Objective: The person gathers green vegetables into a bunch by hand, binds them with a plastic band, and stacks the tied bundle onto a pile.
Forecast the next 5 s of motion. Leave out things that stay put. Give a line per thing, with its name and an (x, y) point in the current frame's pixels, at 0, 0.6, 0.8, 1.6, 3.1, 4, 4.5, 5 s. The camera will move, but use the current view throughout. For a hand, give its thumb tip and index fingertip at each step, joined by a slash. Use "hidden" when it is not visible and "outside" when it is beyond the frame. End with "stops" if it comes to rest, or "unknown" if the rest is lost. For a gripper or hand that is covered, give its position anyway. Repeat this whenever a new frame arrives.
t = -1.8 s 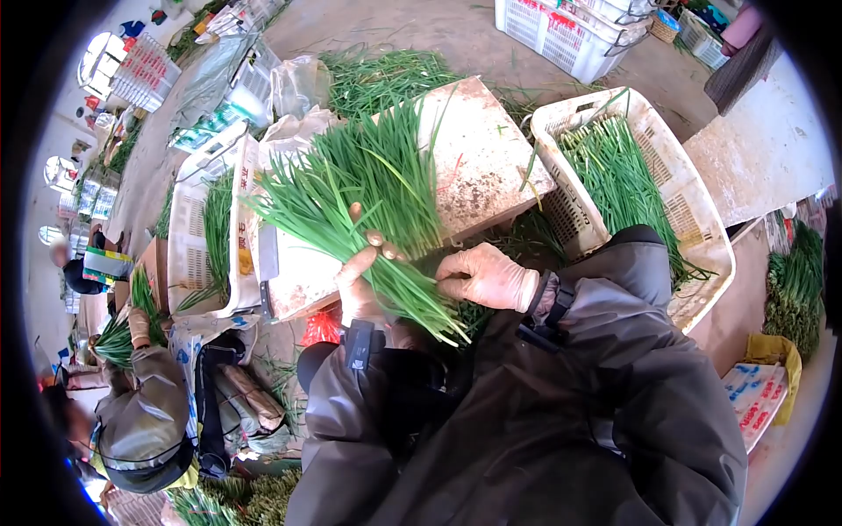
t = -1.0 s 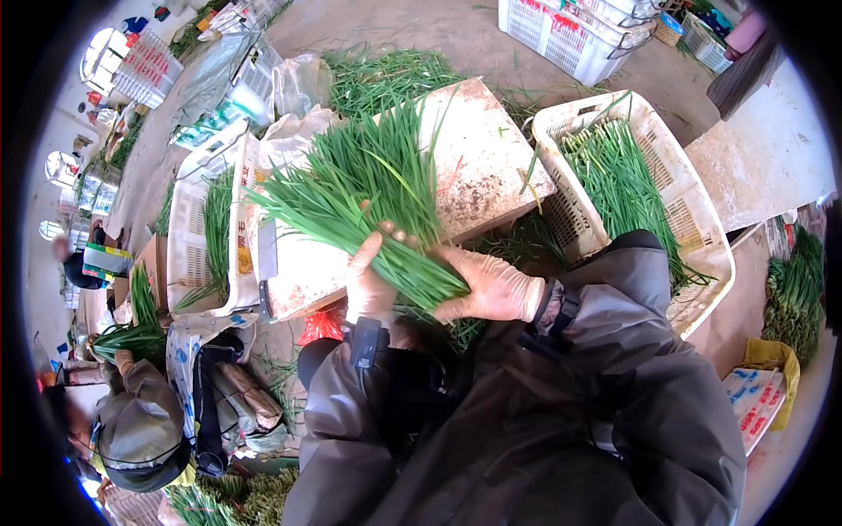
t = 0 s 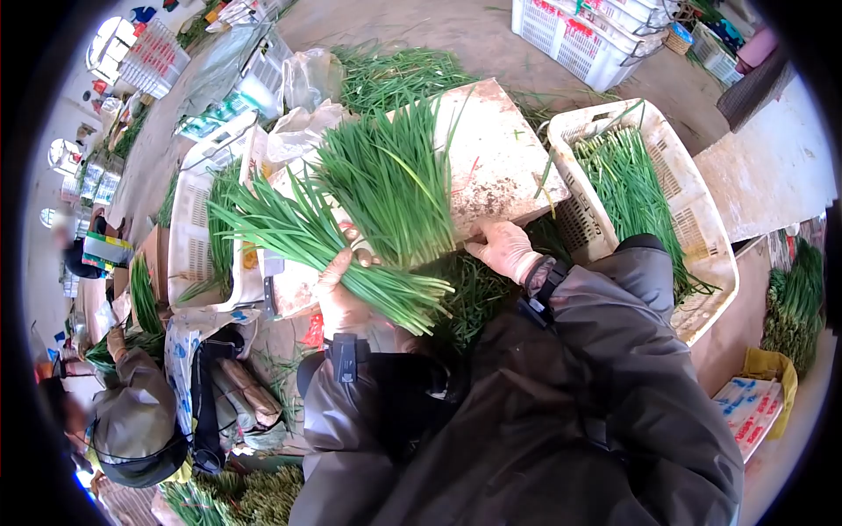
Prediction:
handful of green chives: (331, 255) (324, 259) (321, 256) (293, 257) (307, 232) (419, 133) (463, 132) (489, 127)
left hand: (344, 248)/(349, 230) (337, 251)/(343, 235) (334, 249)/(339, 231) (313, 249)/(316, 232) (337, 224)/(335, 209) (501, 159)/(483, 132) (504, 162)/(493, 147) (517, 163)/(477, 119)
right hand: (468, 245)/(475, 232) (462, 230)/(465, 224) (467, 229)/(471, 226) (447, 261)/(452, 273) (456, 366)/(447, 344) (462, 201)/(475, 145) (468, 204)/(479, 175) (474, 204)/(479, 178)

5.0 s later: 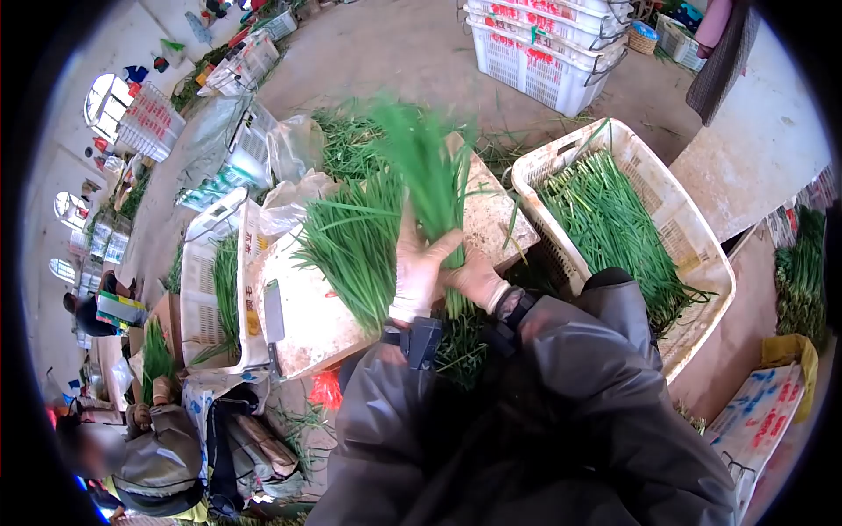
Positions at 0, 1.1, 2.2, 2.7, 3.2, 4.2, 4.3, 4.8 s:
handful of green chives: (434, 197) (420, 288) (392, 286) (414, 292) (364, 288) (341, 295) stops
left hand: (457, 232)/(420, 194) (443, 304)/(449, 270) (421, 299)/(418, 267) (442, 302)/(438, 279) (398, 287)/(384, 271) (364, 286)/(348, 274) stops
right hand: (433, 270)/(438, 243) (435, 336)/(428, 341) (460, 350)/(469, 334) (463, 314)/(466, 306) (454, 371)/(470, 352) (448, 341)/(451, 325) (449, 334)/(452, 323) (448, 349)/(446, 338)

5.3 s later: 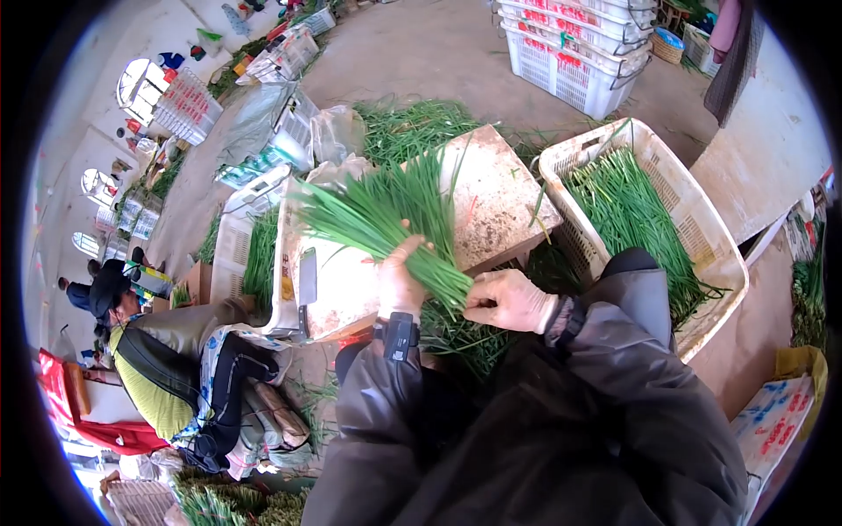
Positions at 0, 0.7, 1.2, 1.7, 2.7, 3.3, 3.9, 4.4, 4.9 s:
handful of green chives: (387, 239) (460, 238) (481, 250) (479, 247) (449, 296) (422, 300) (422, 294) (417, 295) (399, 283)
left hand: (417, 238)/(404, 223) (475, 315)/(488, 283) (486, 329)/(500, 303) (483, 329)/(497, 305) (403, 308)/(415, 281) (385, 312)/(390, 282) (388, 308)/(394, 280) (387, 305)/(384, 272) (365, 300)/(352, 270)
right hand: (470, 314)/(471, 306) (539, 196)/(540, 177) (529, 215)/(529, 185) (528, 223)/(526, 202) (544, 194)/(545, 168) (486, 285)/(494, 272) (483, 255)/(489, 256) (482, 303)/(485, 301) (494, 287)/(498, 274)

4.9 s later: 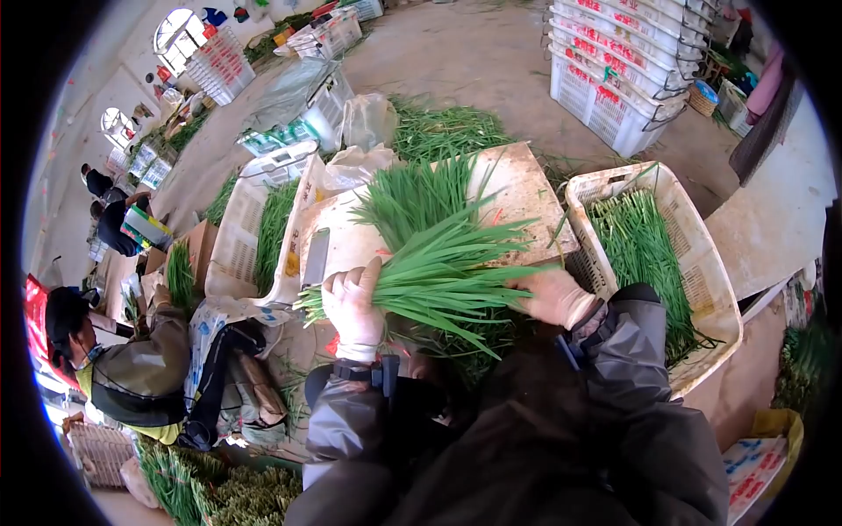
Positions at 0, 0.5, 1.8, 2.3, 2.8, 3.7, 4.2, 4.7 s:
handful of green chives: (421, 280) (431, 281) (397, 252) (409, 240) (405, 260) (432, 244) (523, 184) (447, 205)
large bunch of green chives: (414, 200) (414, 200) (414, 200) (414, 200) (414, 200) (414, 200) (419, 218) (404, 217)
left hand: (383, 291)/(377, 258) (388, 292)/(394, 259) (434, 279)/(426, 252) (430, 259)/(427, 228) (407, 243)/(413, 224) (421, 230)/(430, 221) (414, 238)/(382, 229) (425, 250)/(384, 228)
right hand: (511, 301)/(516, 289) (507, 308)/(515, 276) (458, 340)/(469, 281) (462, 319)/(461, 282) (449, 308)/(444, 300) (445, 298)/(444, 285) (507, 182)/(508, 186) (434, 227)/(439, 218)

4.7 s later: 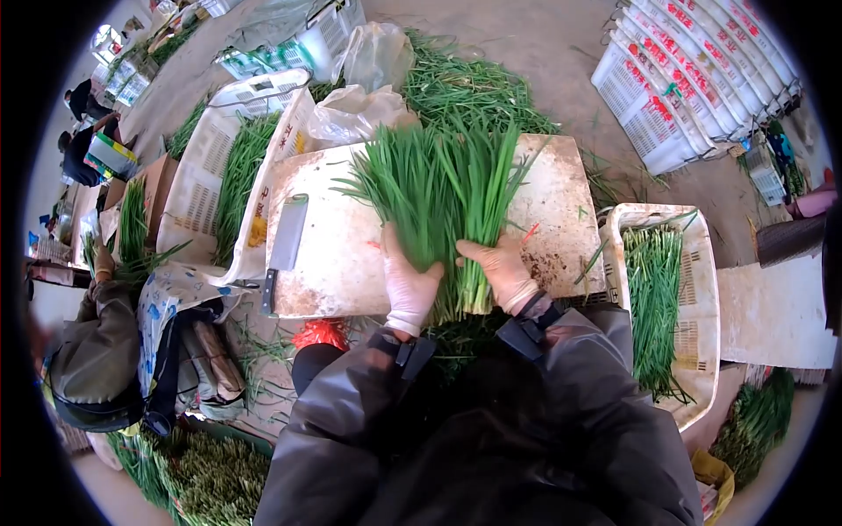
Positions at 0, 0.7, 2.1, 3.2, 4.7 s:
large bunch of green chives: (418, 217) (440, 220) (448, 222) (449, 225) (439, 227)
left hand: (438, 264)/(388, 224) (431, 253)/(389, 225) (454, 265)/(400, 219) (434, 273)/(401, 218) (457, 291)/(405, 225)
right hand: (460, 246)/(466, 228) (463, 248)/(473, 240) (464, 283)/(473, 297) (495, 260)/(503, 256) (457, 301)/(467, 275)

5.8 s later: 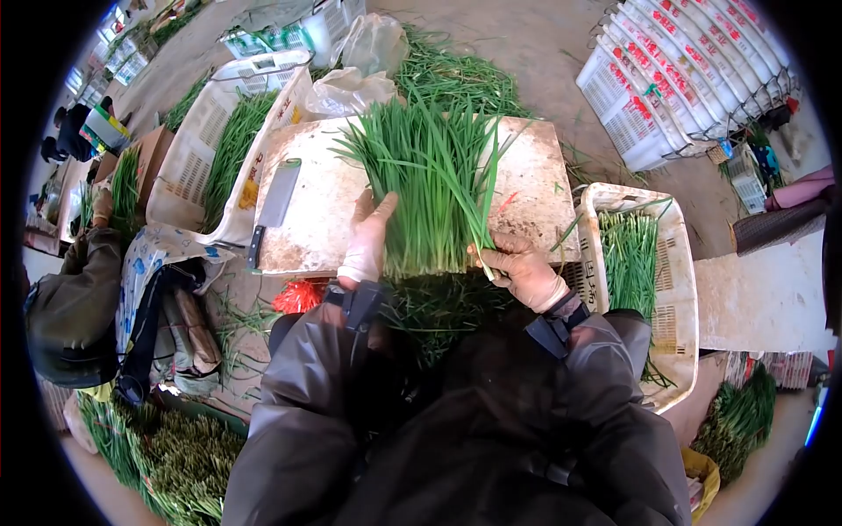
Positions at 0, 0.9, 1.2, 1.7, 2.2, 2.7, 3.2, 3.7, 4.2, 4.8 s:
large bunch of green chives: (421, 195) (426, 192) (430, 188) (435, 182) (438, 176) (436, 179) (427, 178) (432, 173) (434, 175) (443, 174)
red plastic band: (508, 203) (508, 203) (508, 203) (508, 203) (508, 203) (508, 203) (508, 203) (508, 203) (508, 203) (478, 210)
left hand: (390, 196)/(374, 191) (382, 205)/(366, 202) (401, 204)/(375, 196) (427, 208)/(387, 187) (454, 226)/(390, 184) (450, 227)/(391, 186) (446, 225)/(388, 184) (445, 235)/(394, 183) (446, 233)/(394, 183) (449, 236)/(401, 183)
right hand: (482, 251)/(471, 246) (497, 278)/(503, 278) (479, 248)/(486, 246) (470, 242)/(477, 229) (450, 252)/(441, 238) (475, 238)/(478, 234) (429, 235)/(425, 230) (446, 236)/(445, 232) (435, 236)/(434, 224) (481, 216)/(482, 207)

